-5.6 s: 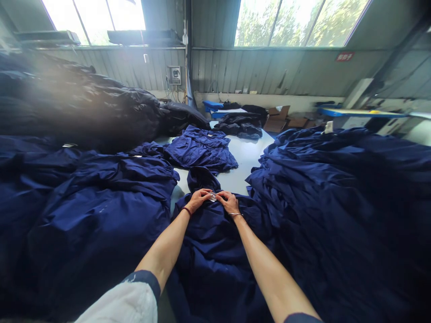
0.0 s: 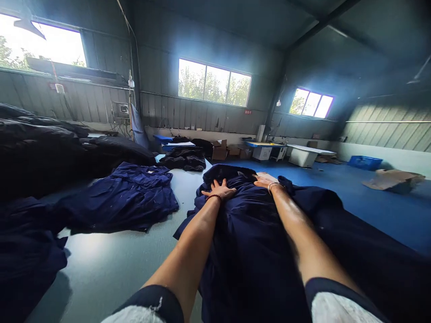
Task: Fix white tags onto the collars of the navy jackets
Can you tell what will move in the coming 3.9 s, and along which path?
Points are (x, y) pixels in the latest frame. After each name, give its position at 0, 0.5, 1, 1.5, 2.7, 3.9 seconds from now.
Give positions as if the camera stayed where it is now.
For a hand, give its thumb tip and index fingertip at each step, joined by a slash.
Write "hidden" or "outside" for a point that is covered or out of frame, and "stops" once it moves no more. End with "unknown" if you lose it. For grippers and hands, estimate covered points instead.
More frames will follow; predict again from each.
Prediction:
navy jacket: (253, 242) (251, 238) (271, 208) stops
navy jacket: (128, 196) (128, 196) (128, 196) (128, 196) (132, 195) (135, 190)
left hand: (237, 190)/(226, 180) (226, 190)/(222, 181) (165, 200)/(167, 189) (117, 226)/(122, 213) (117, 198)/(119, 197) (115, 199)/(123, 192)
right hand: (256, 182)/(251, 176) (258, 176)/(250, 168) (200, 163)/(194, 156) (152, 209)/(148, 201) (150, 192)/(151, 191) (162, 185)/(162, 181)

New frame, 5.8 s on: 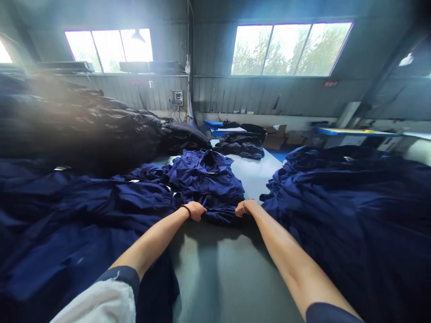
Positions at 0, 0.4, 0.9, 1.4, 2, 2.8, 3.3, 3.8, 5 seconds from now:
navy jacket: (210, 193) (216, 229) (213, 226) (213, 234) (218, 275) (219, 273) stops
left hand: (197, 220)/(204, 217) (209, 244)/(204, 243) (212, 194)/(211, 187) (212, 202)/(209, 193) (215, 229)/(211, 216) (210, 214)/(210, 212) (210, 213)/(213, 208) (213, 212)/(214, 211) (214, 211)/(213, 213)
right hand: (237, 212)/(238, 212) (236, 214)/(242, 222) (218, 192)/(217, 186) (215, 200)/(215, 191) (223, 217)/(221, 215) (223, 214)/(221, 214) (225, 210)/(223, 211) (220, 211)/(219, 212) (222, 212)/(220, 211)

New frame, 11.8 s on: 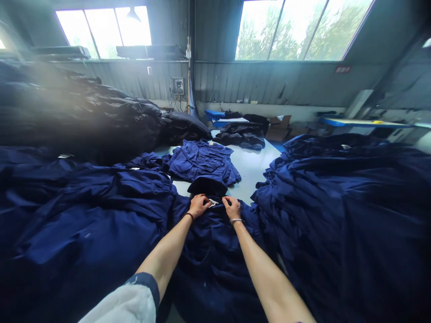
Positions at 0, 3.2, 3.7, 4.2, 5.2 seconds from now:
navy jacket: (214, 253) hidden outside (57, 240) (105, 216)
left hand: (210, 203)/(209, 202) (120, 189)/(115, 191) (73, 178)/(72, 179) (89, 150)/(96, 150) (113, 174)/(124, 164)
right hand: (224, 198)/(222, 199) (151, 179)/(155, 177) (108, 179)/(116, 182) (124, 166)/(131, 156) (140, 182)/(149, 170)

